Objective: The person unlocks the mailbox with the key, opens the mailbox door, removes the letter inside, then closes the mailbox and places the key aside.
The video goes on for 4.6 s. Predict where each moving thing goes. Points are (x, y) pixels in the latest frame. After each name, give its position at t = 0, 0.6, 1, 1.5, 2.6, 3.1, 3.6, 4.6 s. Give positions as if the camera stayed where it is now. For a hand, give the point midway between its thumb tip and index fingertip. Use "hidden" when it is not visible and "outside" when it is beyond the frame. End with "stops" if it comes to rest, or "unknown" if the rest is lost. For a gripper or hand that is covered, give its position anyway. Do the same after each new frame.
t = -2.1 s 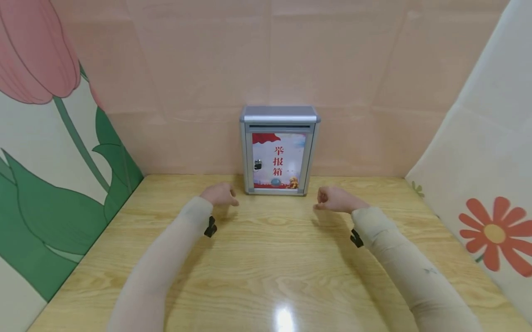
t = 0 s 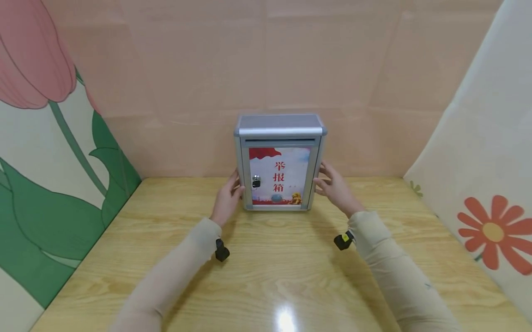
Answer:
left hand: (251, 176) (252, 176) (252, 194) (254, 201) stops
right hand: (325, 167) (324, 167) (322, 190) (321, 203) (276, 185) (268, 179) stops

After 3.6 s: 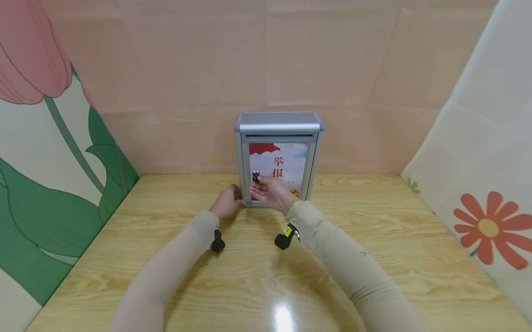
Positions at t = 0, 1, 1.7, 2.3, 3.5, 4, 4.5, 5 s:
mailbox door with red lettering: (278, 171) (278, 171) (278, 172) (279, 176) (292, 186) (299, 188) stops
key with black head: (256, 178) (255, 178) (255, 180) (259, 187) (288, 209) (298, 212) stops
right hand: (266, 178) (263, 177) (263, 181) (268, 186) (298, 213) (310, 218) stops

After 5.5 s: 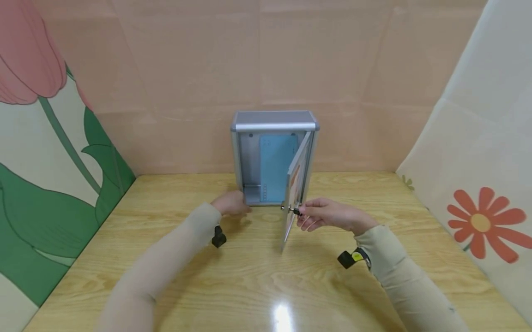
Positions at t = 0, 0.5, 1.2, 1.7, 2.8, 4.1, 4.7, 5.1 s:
light blue envelope: (277, 169) (277, 169) (277, 169) (262, 169) (218, 208) (222, 215) stops
left hand: (259, 211) (275, 165) (281, 170) (263, 172) (219, 208) (234, 178) (247, 183) (247, 184)

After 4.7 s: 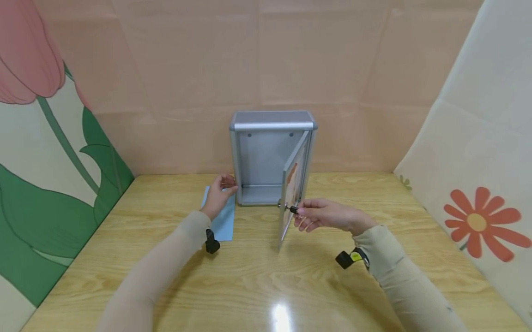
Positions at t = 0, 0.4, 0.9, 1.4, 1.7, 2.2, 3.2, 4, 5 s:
mailbox door with red lettering: (293, 184) (293, 185) (281, 183) (274, 174) (273, 170) stops
key with black head: (293, 209) (293, 209) (271, 200) (254, 184) (251, 177) (251, 176) (250, 176) (267, 184) (276, 217)
right hand: (307, 215) (306, 214) (284, 206) (264, 189) (260, 182) (259, 179) (258, 178) (276, 185) (289, 218)

